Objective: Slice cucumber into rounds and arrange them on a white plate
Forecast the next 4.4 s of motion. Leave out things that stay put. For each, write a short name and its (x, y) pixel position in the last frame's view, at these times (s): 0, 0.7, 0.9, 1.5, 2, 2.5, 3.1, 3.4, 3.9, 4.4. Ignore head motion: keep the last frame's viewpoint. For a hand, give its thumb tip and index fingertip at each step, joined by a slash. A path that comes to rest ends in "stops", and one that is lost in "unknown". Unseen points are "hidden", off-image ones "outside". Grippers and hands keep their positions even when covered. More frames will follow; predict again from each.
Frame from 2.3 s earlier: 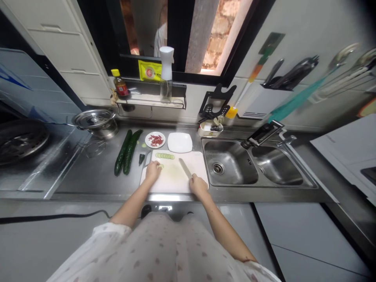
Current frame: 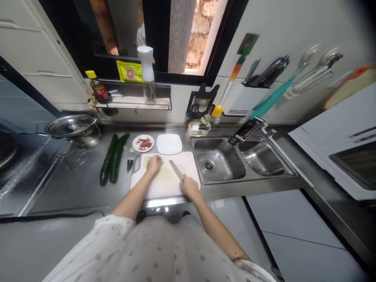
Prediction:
kitchen knife: (177, 172) (174, 172) (168, 177) (166, 180) (165, 178) (164, 177) stops
round cucumber slice: (162, 161) (154, 172) stops
left hand: (159, 161)/(160, 159) (150, 172)/(151, 169) stops
right hand: (184, 180)/(184, 179) (182, 179)/(182, 180) (176, 183)/(177, 184) (176, 187)/(174, 186) (176, 184)/(174, 184) (175, 182)/(173, 183) stops

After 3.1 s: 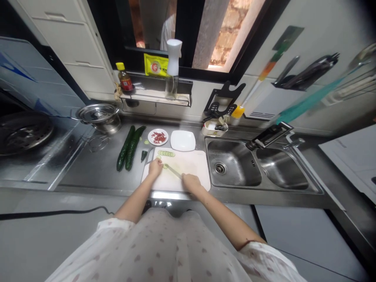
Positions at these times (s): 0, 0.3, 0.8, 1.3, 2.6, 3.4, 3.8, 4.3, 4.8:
kitchen knife: (176, 172) (174, 172) (174, 172) (174, 172) (177, 175) (189, 168) stops
round cucumber slice: (166, 166) (166, 166) (166, 166) (166, 166) (165, 166) (167, 166) (160, 159) hidden hidden
left hand: (161, 165)/(161, 163) (161, 165)/(161, 163) (161, 165)/(161, 163) (161, 165)/(161, 163) (161, 165)/(162, 163) (164, 166)/(165, 165) (157, 159)/(158, 159) (158, 158)/(159, 156) (172, 155)/(172, 153)
right hand: (186, 179)/(184, 179) (185, 179)/(183, 179) (185, 177)/(183, 178) (185, 178)/(183, 179) (187, 181)/(185, 181) (194, 177)/(194, 178) stops

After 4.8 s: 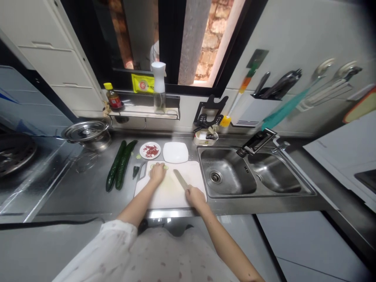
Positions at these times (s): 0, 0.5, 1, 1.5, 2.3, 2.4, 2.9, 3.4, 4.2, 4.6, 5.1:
kitchen knife: (182, 181) (182, 181) (181, 180) (181, 181) (175, 186) (173, 187) (173, 188) (171, 186) stops
round cucumber slice: (166, 168) (166, 167) (166, 174) (162, 178) stops
left hand: (165, 168)/(164, 166) (165, 168)/(166, 167) (164, 172)/(165, 171) (161, 174)/(164, 173) (157, 178)/(156, 178) stops
right hand: (188, 190)/(188, 191) (188, 190)/(188, 191) (188, 190)/(188, 190) (189, 190)/(188, 190) (183, 194)/(184, 194) (183, 195)/(183, 196) (182, 195)/(182, 195) (182, 193)/(180, 193) stops

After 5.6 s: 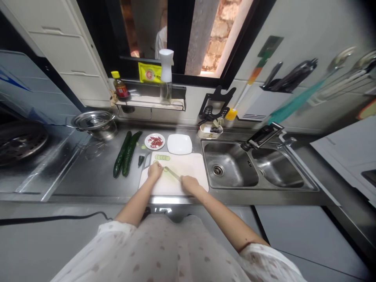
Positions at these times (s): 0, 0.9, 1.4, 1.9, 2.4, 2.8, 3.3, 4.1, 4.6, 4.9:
kitchen knife: (174, 174) (176, 175) (175, 175) (179, 179) (186, 172) stops
left hand: (163, 167)/(160, 167) (162, 167)/(161, 167) (163, 168)/(160, 167) (162, 167)/(160, 168) (163, 170)/(163, 166) (165, 170)/(164, 168) (157, 166)/(157, 166) (162, 161)/(163, 157) (169, 158)/(168, 157) (168, 159)/(168, 158)
right hand: (185, 181)/(182, 182) (186, 183)/(184, 184) (185, 182)/(183, 183) (189, 187)/(187, 186) (192, 181)/(192, 179) stops

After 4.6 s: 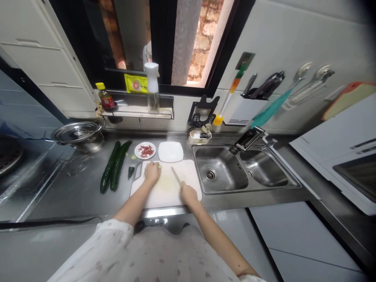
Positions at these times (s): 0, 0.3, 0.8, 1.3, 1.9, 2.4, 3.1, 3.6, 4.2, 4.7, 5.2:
kitchen knife: (177, 178) (177, 178) (177, 178) (177, 178) (177, 182) (170, 190) (170, 190) (169, 188) (167, 186) (167, 187) (169, 189)
round cucumber slice: (160, 167) (159, 167) (159, 167) (160, 179) stops
left hand: (160, 167)/(159, 166) (159, 167)/(159, 167) (158, 167)/(159, 167) (158, 178)/(158, 176) (154, 181)/(154, 177) stops
right hand: (183, 189)/(182, 186) (183, 189)/(182, 186) (183, 189)/(182, 186) (183, 189)/(182, 186) (184, 189)/(184, 190) (179, 197)/(180, 197) (179, 197)/(179, 196) (178, 195)/(178, 195) (176, 193)/(176, 193) (176, 193)/(175, 192) (180, 196)/(179, 195)

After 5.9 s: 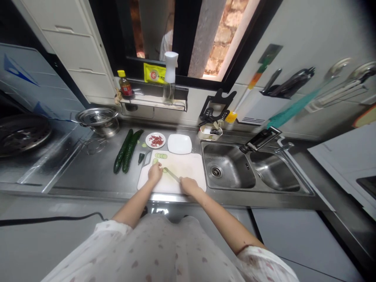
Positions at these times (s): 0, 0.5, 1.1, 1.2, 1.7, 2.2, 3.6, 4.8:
kitchen knife: (173, 175) (173, 175) (172, 175) (172, 175) (175, 176) (177, 179) (183, 170) (183, 170)
round cucumber slice: (165, 156) (165, 156) (165, 156) (165, 156) (165, 156) (165, 156) (165, 156) (166, 168)
right hand: (182, 183)/(181, 183) (184, 183)/(181, 183) (183, 181)/(181, 181) (183, 180)/(181, 181) (185, 184)/(183, 184) (185, 188)/(185, 188) (189, 178)/(189, 180) (189, 178)/(189, 179)

